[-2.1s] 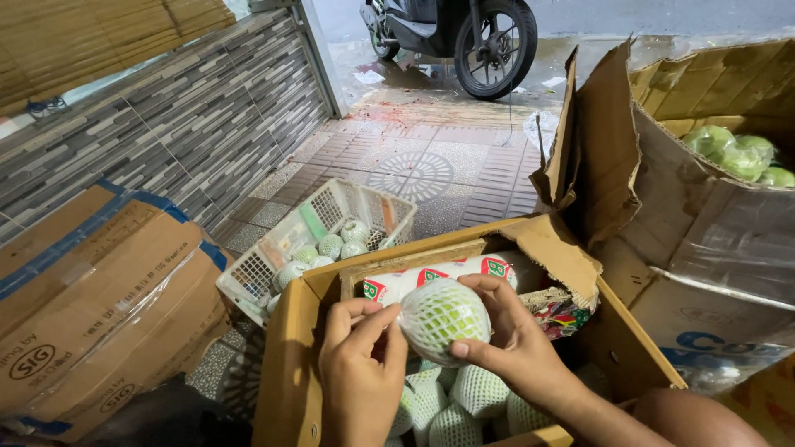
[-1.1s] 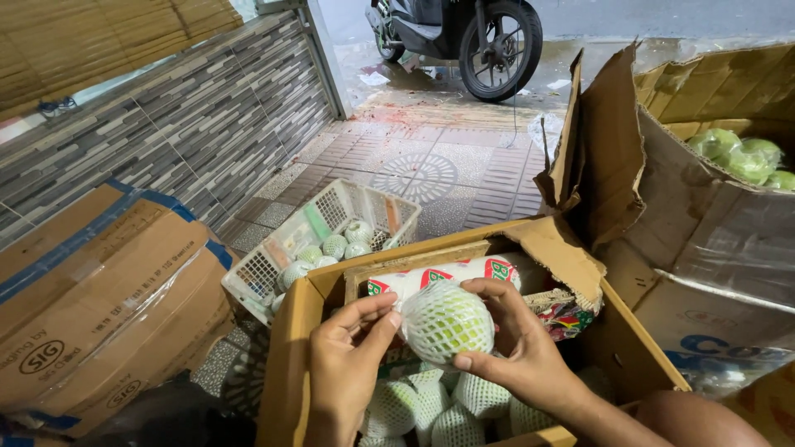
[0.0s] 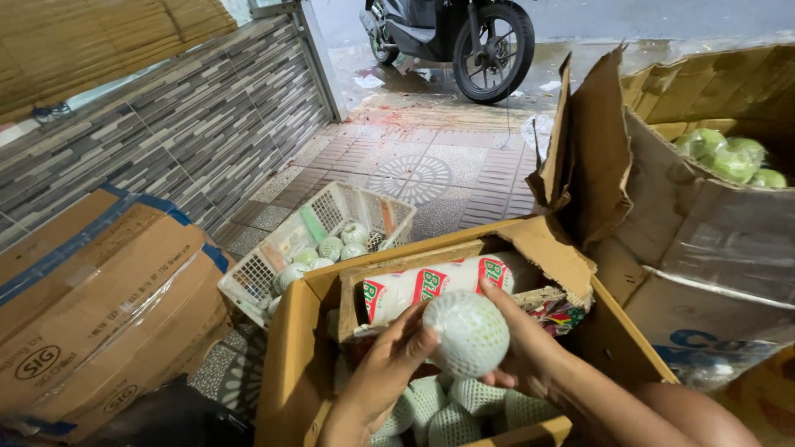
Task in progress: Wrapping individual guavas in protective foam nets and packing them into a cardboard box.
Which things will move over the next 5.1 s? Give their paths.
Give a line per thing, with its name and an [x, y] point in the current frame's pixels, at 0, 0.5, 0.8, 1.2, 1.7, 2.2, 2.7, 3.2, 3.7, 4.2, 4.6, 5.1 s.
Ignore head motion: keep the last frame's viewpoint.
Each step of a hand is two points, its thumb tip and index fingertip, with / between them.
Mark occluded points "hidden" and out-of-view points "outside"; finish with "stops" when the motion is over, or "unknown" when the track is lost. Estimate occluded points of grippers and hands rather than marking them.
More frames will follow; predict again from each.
guava in white foam net: [466, 334] [470, 315] [538, 320] outside outside outside outside outside outside [526, 305] [465, 305] [474, 307]
piece of clear tape: hidden hidden hidden hidden hidden outside outside outside outside [582, 318] [492, 299] hidden
left hand: [428, 332]/[432, 299] [462, 337]/[440, 290] [525, 332]/[525, 294] outside outside/[764, 276] outside/[775, 277] outside/[778, 277] outside/[784, 278] outside/[755, 221] [556, 332]/[496, 263] [496, 334]/[447, 274] [505, 333]/[454, 274]
right hand: [482, 280]/[442, 344] [492, 267]/[479, 290] [610, 311]/[591, 309] outside outside outside outside outside outside [583, 342]/[549, 252] [501, 320]/[470, 246] [504, 317]/[480, 251]

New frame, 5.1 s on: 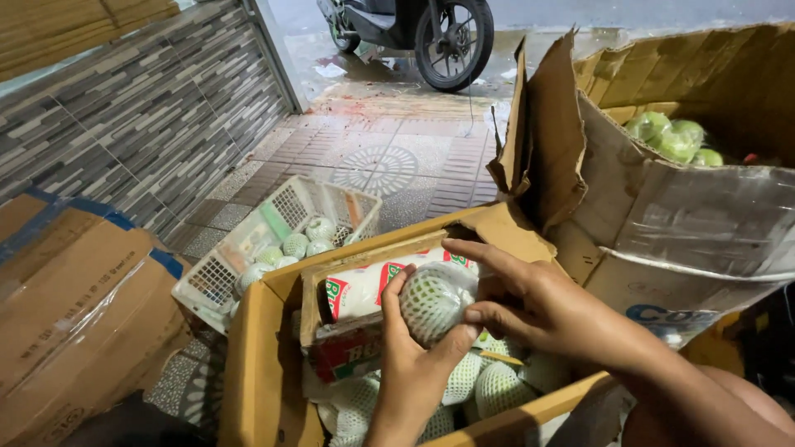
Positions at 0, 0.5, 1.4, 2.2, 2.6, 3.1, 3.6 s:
guava in white foam net: [437, 304] [426, 307] [409, 310] [411, 313] [411, 315] [410, 318] [418, 310]
left hand: [470, 329]/[417, 270] [459, 325]/[402, 270] [404, 313]/[383, 280] [401, 308]/[387, 282] [385, 308]/[383, 283] [382, 308]/[386, 287] [412, 314]/[395, 287]
right hand: [467, 314]/[441, 246] [458, 323]/[427, 262] [445, 316]/[416, 274] [435, 327]/[424, 281] [445, 328]/[418, 281] [438, 292]/[417, 288] [444, 303]/[427, 283]

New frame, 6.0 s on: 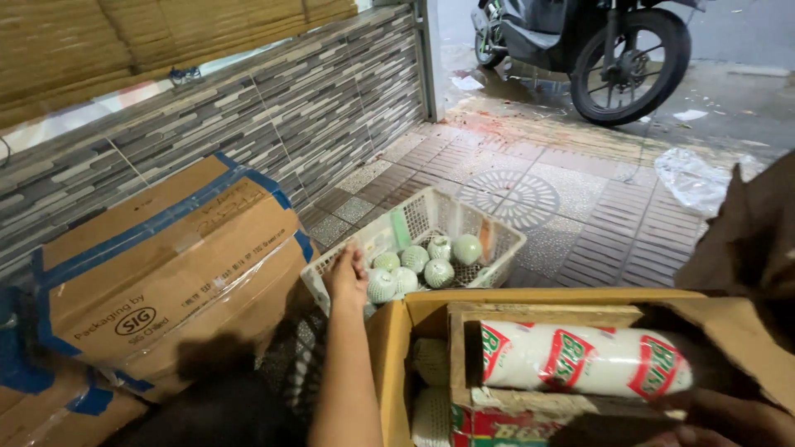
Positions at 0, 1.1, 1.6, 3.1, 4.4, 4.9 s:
guava in white foam net: hidden hidden hidden [588, 402] [627, 413] [620, 419]
cling film roll in worn dispenser box: [578, 380] [578, 380] [591, 390] [579, 363] stops
left hand: [353, 246]/[353, 252] [489, 381]/[492, 376] [444, 315]/[448, 310] [531, 334]/[597, 357] [582, 427]/[566, 378] [588, 446]/[612, 392]
right hand: [676, 426]/[654, 404] [592, 433]/[583, 429] outside/[454, 432] outside/[629, 363] [704, 421]/[607, 339] [673, 417]/[586, 340]

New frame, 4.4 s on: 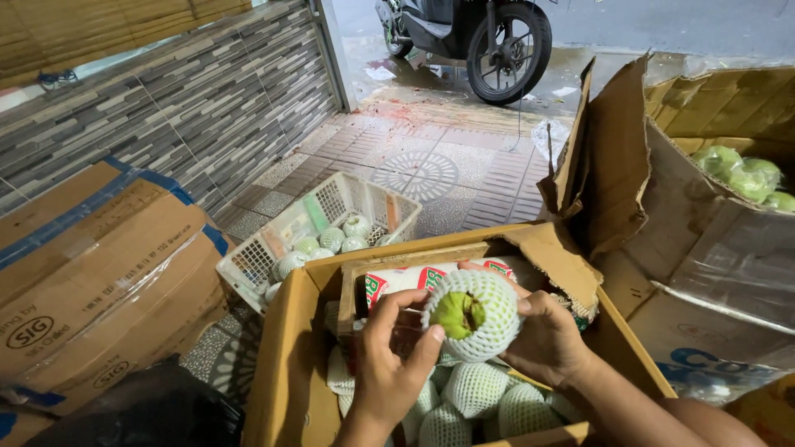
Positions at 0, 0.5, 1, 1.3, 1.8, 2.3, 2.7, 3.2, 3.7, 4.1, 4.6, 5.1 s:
guava in white foam net: [472, 315] [468, 321] [465, 323] [454, 329] [458, 317] [454, 315] [451, 314] [438, 318] [448, 321] [443, 316] [469, 300] [544, 240]
left hand: [437, 330]/[429, 300] [438, 340]/[451, 298] [436, 333]/[426, 299] [405, 308]/[411, 305] [441, 334]/[410, 315] [422, 320]/[412, 328] [409, 314]/[398, 331] [461, 348]/[417, 280] [445, 322]/[432, 302] [444, 331]/[423, 296] [436, 309]/[439, 300] [420, 298]/[422, 292]
right hand: [517, 308]/[464, 268] [506, 313]/[455, 274] [500, 317]/[453, 280] [475, 340]/[449, 288] [474, 331]/[459, 282] [474, 332]/[455, 280] [473, 328]/[455, 280] [495, 284]/[465, 275] [477, 338]/[461, 267] [475, 344]/[462, 276] [477, 320]/[469, 264] [572, 233]/[539, 220]

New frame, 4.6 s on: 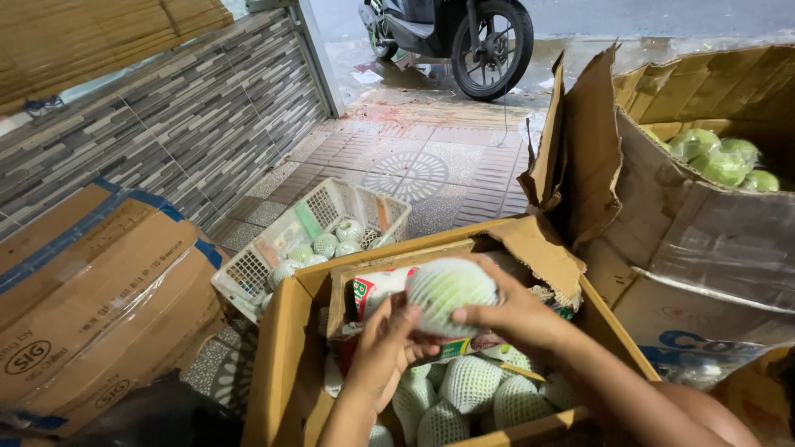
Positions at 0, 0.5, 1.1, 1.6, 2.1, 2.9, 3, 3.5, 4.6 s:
guava in white foam net: [451, 298] [521, 234] [454, 287] [549, 217] [557, 212] [543, 221] [542, 226] [512, 274] [519, 251]
cling film roll in worn dispenser box: [437, 294] [440, 304] [439, 308] [438, 312] [433, 314] [433, 313] [436, 313] [450, 304] [451, 306]
left hand: [417, 310]/[422, 300] [404, 299]/[407, 293] [432, 313]/[413, 273] [465, 280]/[462, 269] [493, 265]/[491, 249] [498, 256]/[490, 247] [502, 254]/[495, 251] [482, 231]/[477, 237] [380, 259]/[388, 258]
right hand: [458, 318]/[451, 262] [546, 226]/[516, 215] [480, 278]/[445, 267] [552, 196]/[557, 200] [554, 197]/[558, 197] [541, 216]/[551, 194] [541, 228]/[544, 201] [516, 279]/[491, 253] [528, 245]/[510, 242]

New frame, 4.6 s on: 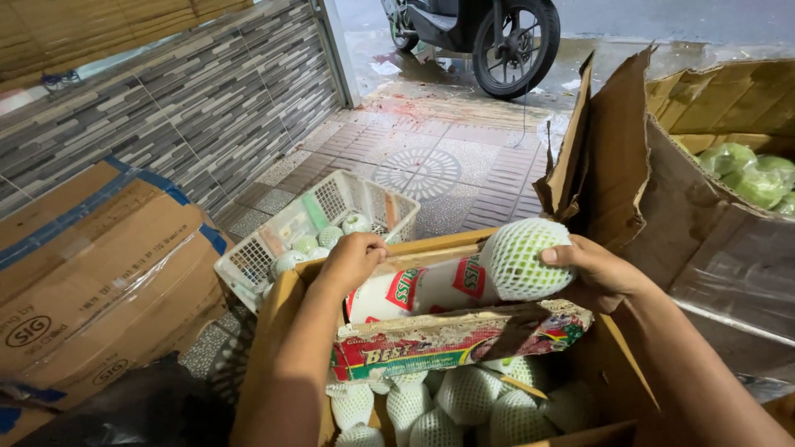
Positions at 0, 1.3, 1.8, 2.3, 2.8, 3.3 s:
guava in white foam net: [528, 260] [542, 229] [561, 226] [567, 238] [553, 263] [550, 275]
left hand: [384, 256]/[392, 257] [329, 245]/[329, 244] [315, 232]/[318, 232] [434, 268]/[429, 270] [481, 303]/[478, 252] [498, 243]/[503, 248]
right hand: [537, 255]/[519, 250] [565, 213]/[537, 215] [597, 218]/[553, 200] [605, 238]/[557, 204] [595, 266]/[540, 232] [590, 278]/[543, 241]

